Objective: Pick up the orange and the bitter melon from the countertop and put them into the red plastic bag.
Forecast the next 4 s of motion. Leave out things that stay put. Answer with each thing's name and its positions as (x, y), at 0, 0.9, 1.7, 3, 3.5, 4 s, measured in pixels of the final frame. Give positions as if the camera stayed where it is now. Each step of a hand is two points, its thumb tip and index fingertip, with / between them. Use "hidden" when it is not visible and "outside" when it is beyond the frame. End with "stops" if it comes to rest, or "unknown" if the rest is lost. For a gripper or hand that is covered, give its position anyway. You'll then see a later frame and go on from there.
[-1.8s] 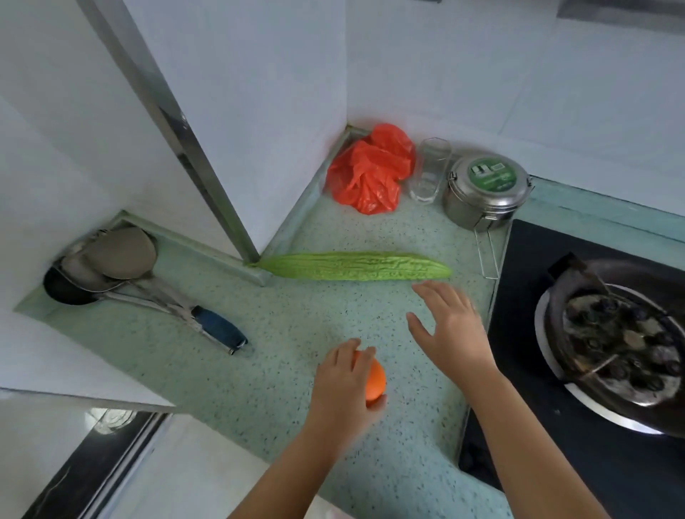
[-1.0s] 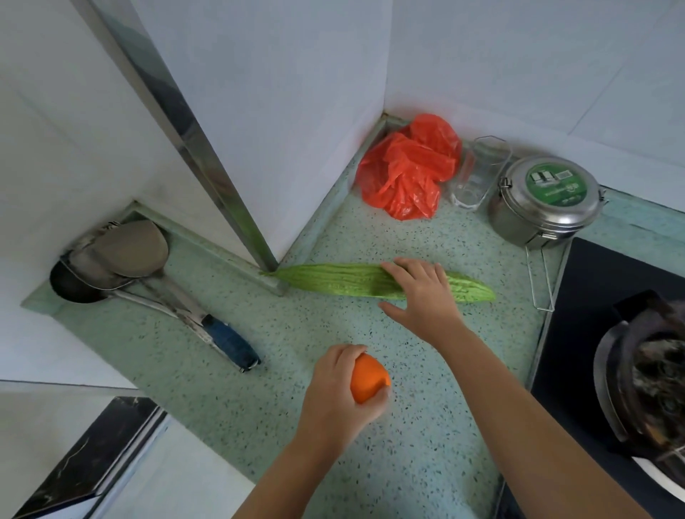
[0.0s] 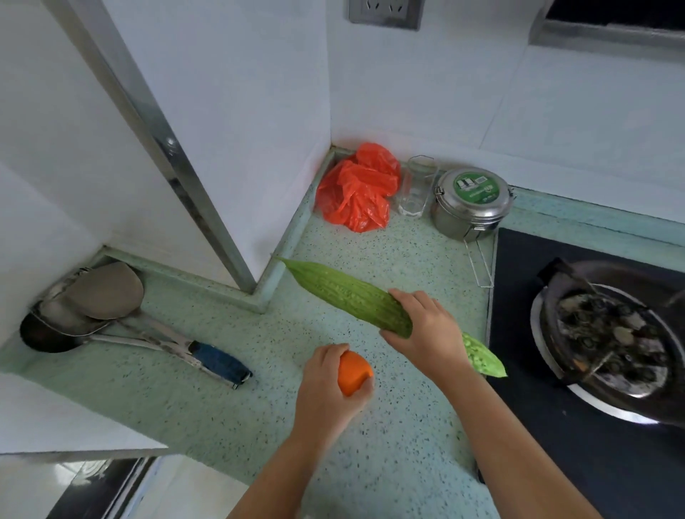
orange: (352, 373) (373, 412) hidden hidden hidden hidden
green bitter melon: (390, 314) (500, 478) hidden hidden hidden hidden
left hand: (374, 377)/(349, 340) (398, 427)/(382, 362) unknown
right hand: (380, 331)/(390, 288) (471, 474)/(534, 435) unknown

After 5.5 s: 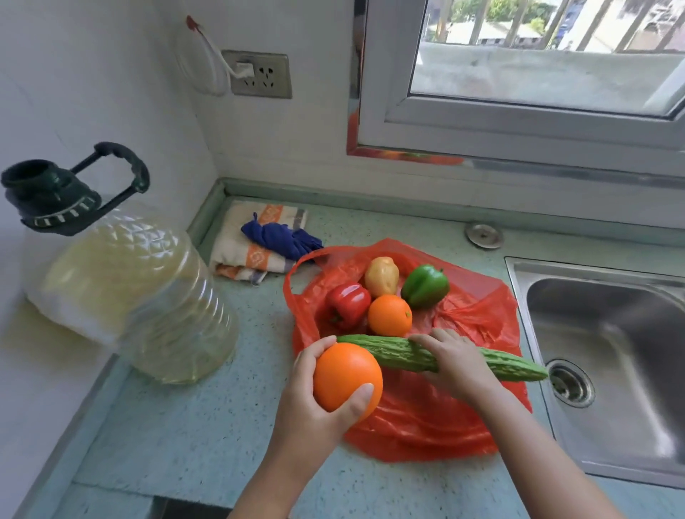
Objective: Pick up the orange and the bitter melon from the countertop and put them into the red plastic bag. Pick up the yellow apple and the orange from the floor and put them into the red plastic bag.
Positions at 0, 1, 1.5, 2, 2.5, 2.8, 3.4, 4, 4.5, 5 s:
orange: (347, 381) (444, 325) (473, 322) (479, 324) (475, 325) (475, 325) (475, 325) hidden hidden hidden
green bitter melon: (437, 357) (408, 358) (408, 358) (408, 358) (408, 358) (408, 358) (408, 358) hidden hidden hidden
left hand: (372, 395)/(340, 337) (465, 338)/(445, 294) (486, 341)/(475, 296) (484, 348)/(475, 300) (490, 328)/(481, 309) (484, 376)/(490, 352) outside unknown
right hand: (417, 368)/(406, 328) (487, 355)/(497, 322) (549, 348)/(548, 326) (557, 349)/(554, 326) (564, 370)/(569, 349) (545, 406)/(560, 383) outside unknown

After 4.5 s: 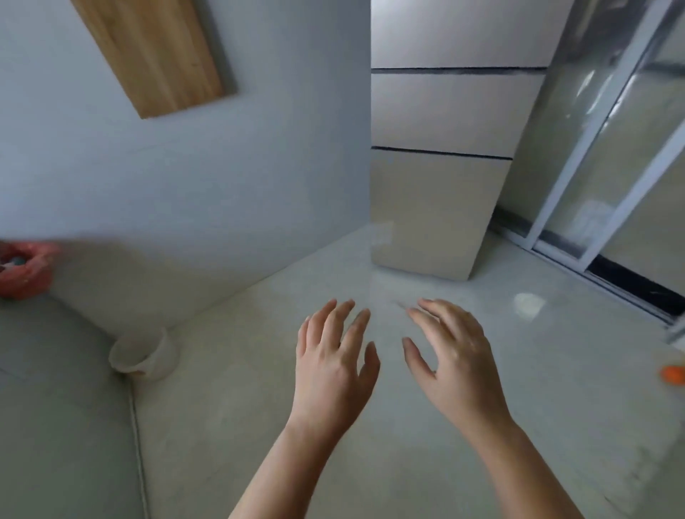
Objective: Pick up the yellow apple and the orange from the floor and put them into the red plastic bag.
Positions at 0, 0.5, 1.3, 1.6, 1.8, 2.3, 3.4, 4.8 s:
left hand: (366, 339)/(361, 311) (481, 278)/(480, 261) (561, 201)/(564, 196) (660, 177)/(661, 174) outside outside outside outside
right hand: (409, 333)/(413, 310) (524, 284)/(531, 277) (592, 198)/(601, 202) outside outside outside outside (675, 368)/outside

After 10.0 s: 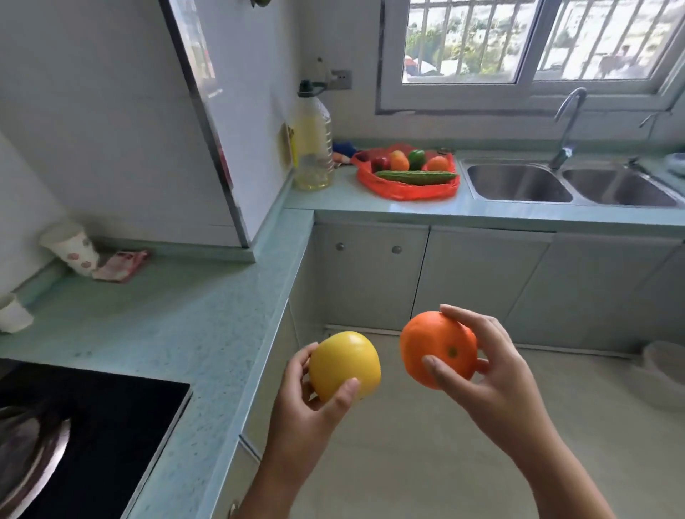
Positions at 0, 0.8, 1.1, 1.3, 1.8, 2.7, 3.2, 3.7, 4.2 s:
yellow apple: (345, 367) (451, 201) (427, 172) (405, 152) (409, 148) (416, 164) (412, 170) stops
orange: (438, 349) (511, 188) (474, 164) (442, 141) (440, 145) (418, 156) (416, 160) (417, 159) (419, 153)
left hand: (359, 391)/(329, 345) (462, 206)/(438, 195) (435, 175)/(417, 169) (412, 153)/(396, 150) (417, 151)/(402, 145) (424, 168)/(410, 160) (420, 176)/(408, 164) (420, 181)/(405, 165) (416, 170)/(403, 164)
right hand: (430, 369)/(433, 314) (508, 194)/(509, 176) (471, 169)/(475, 158) (436, 146)/(443, 134) (433, 148)/(442, 139) (414, 159)/(416, 151) (411, 163)/(414, 155) (413, 163)/(414, 154) (421, 161)/(421, 152)

